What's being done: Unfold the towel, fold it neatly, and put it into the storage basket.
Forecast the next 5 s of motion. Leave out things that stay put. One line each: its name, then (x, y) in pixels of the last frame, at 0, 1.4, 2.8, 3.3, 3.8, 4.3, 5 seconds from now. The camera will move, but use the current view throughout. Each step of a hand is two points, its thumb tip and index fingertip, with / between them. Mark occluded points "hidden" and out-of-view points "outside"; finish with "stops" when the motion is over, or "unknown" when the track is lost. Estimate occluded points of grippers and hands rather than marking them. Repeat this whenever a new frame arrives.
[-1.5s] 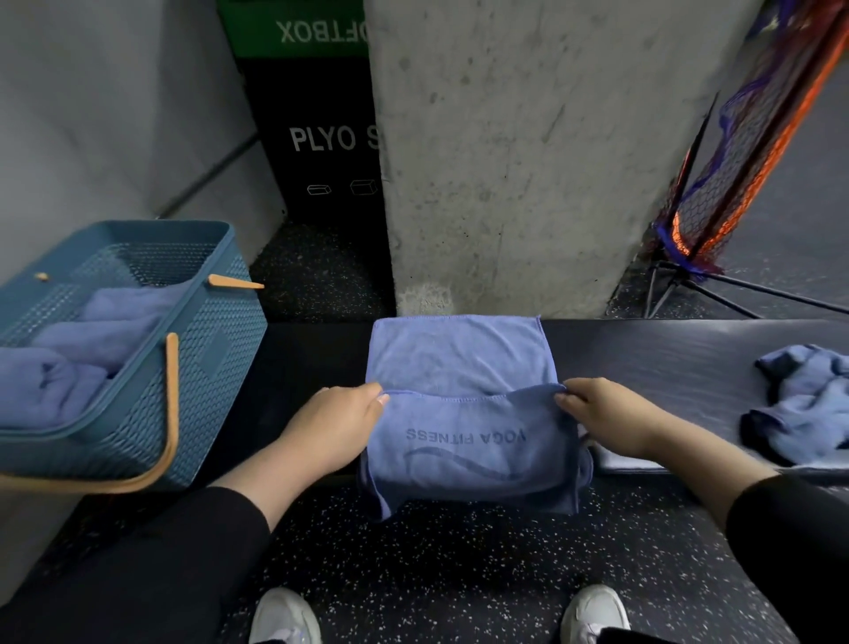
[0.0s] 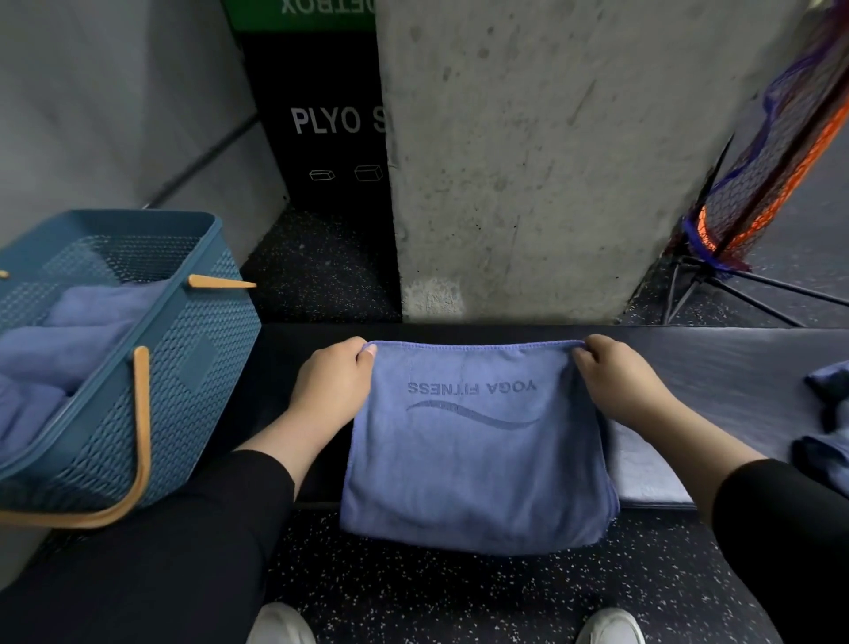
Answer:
blue-purple towel with Yoga Fitness logo: (478, 445) (491, 448) (477, 405) (474, 404) (474, 409) (472, 393) (475, 430)
left hand: (364, 343)/(352, 372) (365, 367)/(331, 378) (433, 395)/(433, 359) (438, 444)/(439, 388) (401, 497)/(394, 464) (374, 456)/(376, 457) (347, 418)/(359, 425)
right hand: (581, 349)/(594, 370) (629, 322)/(622, 328) (557, 378)/(568, 369) (558, 466)/(560, 451) (596, 492)/(583, 474) (593, 432)/(598, 440) (611, 404)/(607, 417)

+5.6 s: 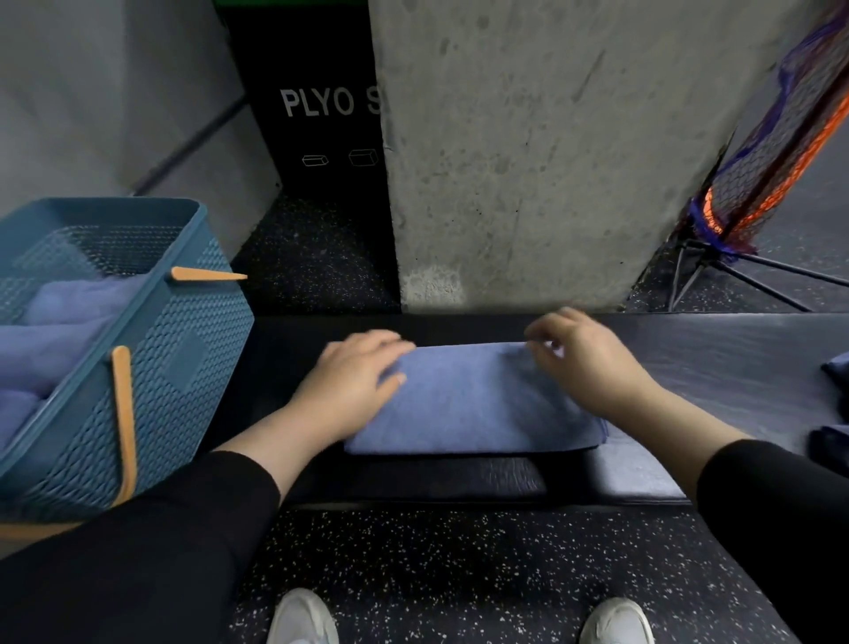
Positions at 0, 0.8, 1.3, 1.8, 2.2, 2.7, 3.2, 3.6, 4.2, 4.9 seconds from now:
blue-purple towel with Yoga Fitness logo: (472, 398) (454, 404) (457, 417) (461, 402) (471, 424) (473, 406) (467, 411) (470, 410) (468, 401) (468, 412)
left hand: (404, 373)/(412, 340) (385, 437)/(394, 408) (377, 479)/(414, 454) (415, 517)/(434, 453) (424, 453)/(408, 466) (399, 337)/(399, 329) (450, 429)/(445, 369) (445, 456)/(441, 410) (433, 398)/(405, 412) (438, 402)/(436, 391)
right hand: (531, 343)/(529, 336) (503, 389)/(510, 382) (519, 460)/(482, 436) (484, 478)/(477, 458) (523, 438)/(545, 461) (511, 341)/(522, 351) (495, 428)/(483, 370) (516, 470)/(501, 417) (507, 399)/(511, 384) (482, 418)/(476, 372)

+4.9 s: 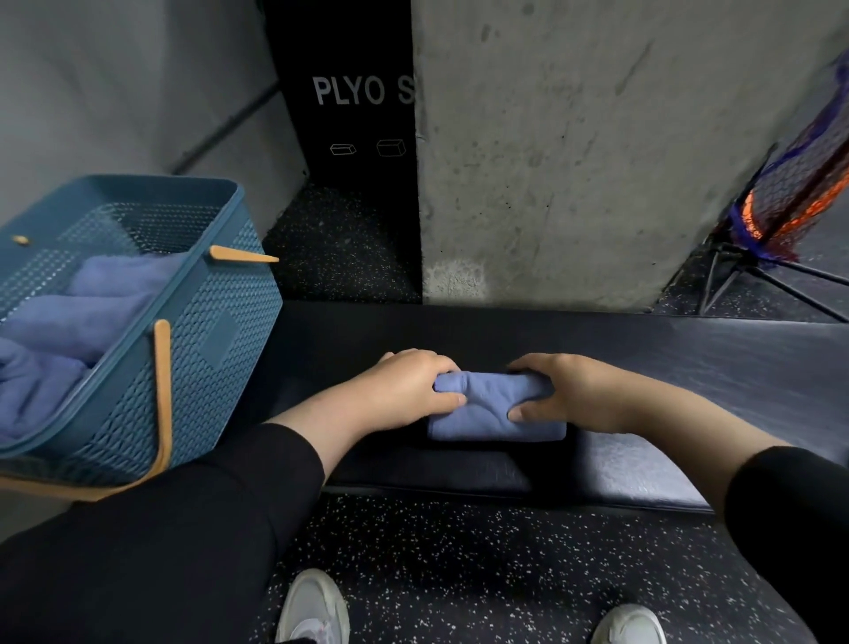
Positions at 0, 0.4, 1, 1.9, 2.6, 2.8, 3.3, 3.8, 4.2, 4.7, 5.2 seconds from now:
blue-purple towel with Yoga Fitness logo: (494, 406) (483, 390) (131, 193) (77, 297) (64, 305) stops
blue-purple towel: outside outside outside outside outside outside outside (738, 358) (614, 345) (556, 352) (479, 365)
left hand: (464, 395)/(462, 384) (460, 361)/(448, 339) outside outside (342, 231)/(343, 197) (579, 338)/(565, 298) (680, 388)/(664, 349) (634, 400)/(615, 346) (540, 413)/(546, 407) (477, 407)/(473, 405) (456, 326)/(474, 342)
right hand: (508, 413)/(503, 368) (494, 406)/(486, 373) (99, 169)/(119, 186) (14, 243)/(87, 264) (460, 282)/(456, 281) (654, 398)/(650, 374) outside (658, 376)/(639, 375) (538, 389)/(531, 389) (482, 376)/(480, 393) (476, 351)/(482, 346)

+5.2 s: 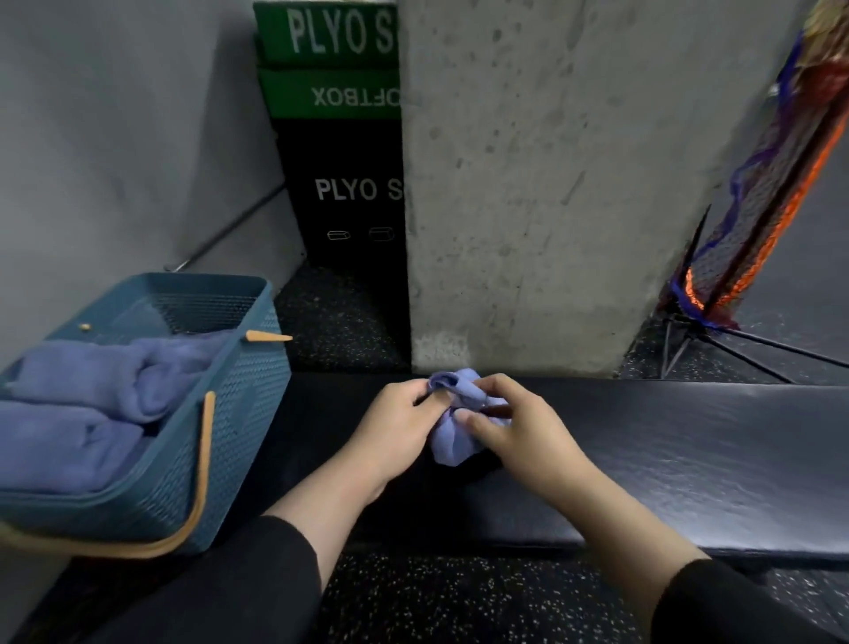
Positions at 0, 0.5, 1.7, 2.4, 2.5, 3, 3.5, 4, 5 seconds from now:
blue-purple towel: (460, 416) (479, 408) (483, 380) (499, 428) (500, 428) (506, 414) (536, 393) (507, 315) (532, 561)
left hand: (444, 392)/(459, 405) (468, 393)/(475, 388) (372, 311)/(373, 326) (490, 465)/(482, 417) (485, 472)/(483, 420) (488, 397)/(486, 410) (418, 378)/(405, 396) (389, 253)/(400, 266) (388, 468)/(391, 506)
right hand: (460, 411)/(465, 408) (513, 367)/(513, 386) (565, 362)/(540, 356) (541, 442)/(539, 409) (531, 448)/(531, 409) (516, 413)/(531, 412) (614, 329)/(631, 362) (607, 257)/(594, 267) (624, 467)/(634, 496)

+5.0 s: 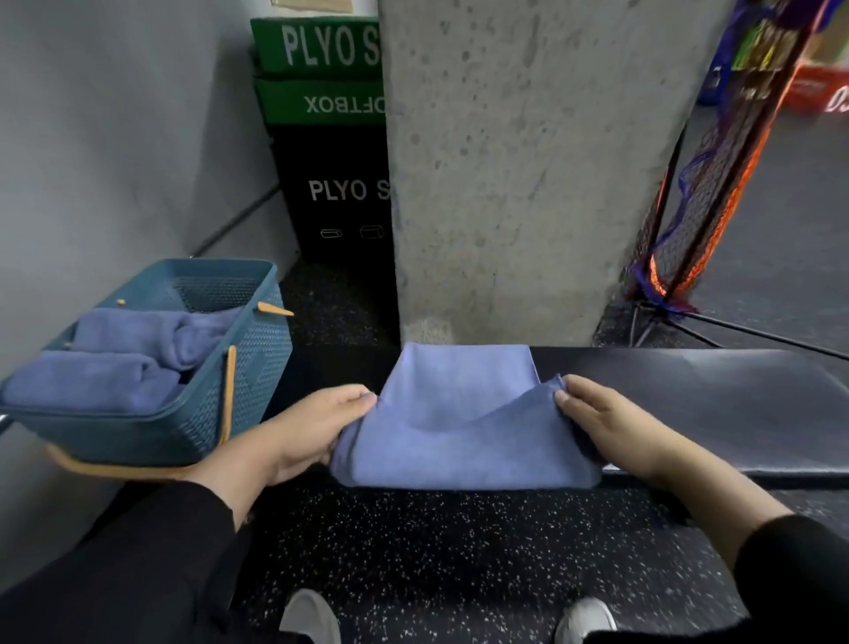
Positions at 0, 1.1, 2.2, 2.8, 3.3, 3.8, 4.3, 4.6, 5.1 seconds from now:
blue-purple towel: (467, 422) (459, 429) (456, 421) (459, 428) (459, 438) (459, 442) (456, 408) (479, 356) (492, 354)
left hand: (375, 400)/(378, 429) (380, 366)/(379, 378) (370, 351)/(370, 368) (384, 347)/(382, 358) (379, 363)/(375, 370) (391, 361)/(385, 365) (380, 328)/(362, 346) (353, 285)/(331, 314) (344, 266)/(351, 279)
right hand: (554, 391)/(563, 414) (520, 358)/(528, 375) (541, 357)/(545, 377) (526, 350)/(532, 366) (524, 365)/(525, 365) (512, 367)/(515, 359) (536, 329)/(533, 333) (589, 265)/(584, 269) (626, 246)/(612, 252)

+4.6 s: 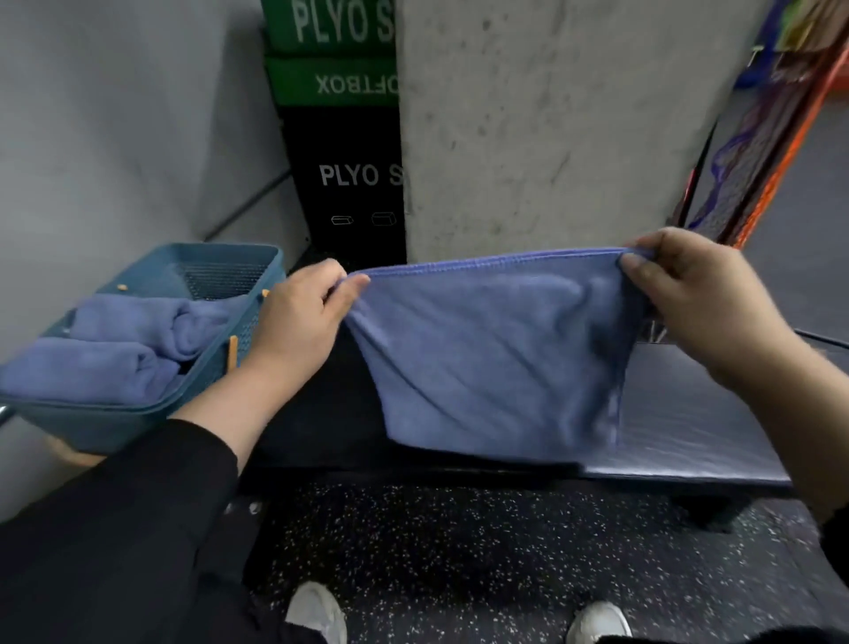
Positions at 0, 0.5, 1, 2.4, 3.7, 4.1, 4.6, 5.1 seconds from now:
blue-purple towel: (497, 352) (514, 351) (470, 400) (469, 387) (464, 407) (455, 397) (456, 400) (456, 387)
left hand: (360, 272)/(336, 303) (349, 250)/(357, 265) (420, 320)/(413, 301) (376, 425)/(379, 427) (434, 405)/(444, 383) (426, 396)/(413, 398) (405, 448)/(423, 426) (424, 483)/(434, 429)
right hand: (625, 252)/(619, 257) (673, 230)/(655, 236) (531, 307)/(545, 289) (558, 431)/(558, 435) (492, 403)/(490, 398) (475, 406)/(479, 406) (512, 453)/(485, 433) (489, 429)/(495, 442)

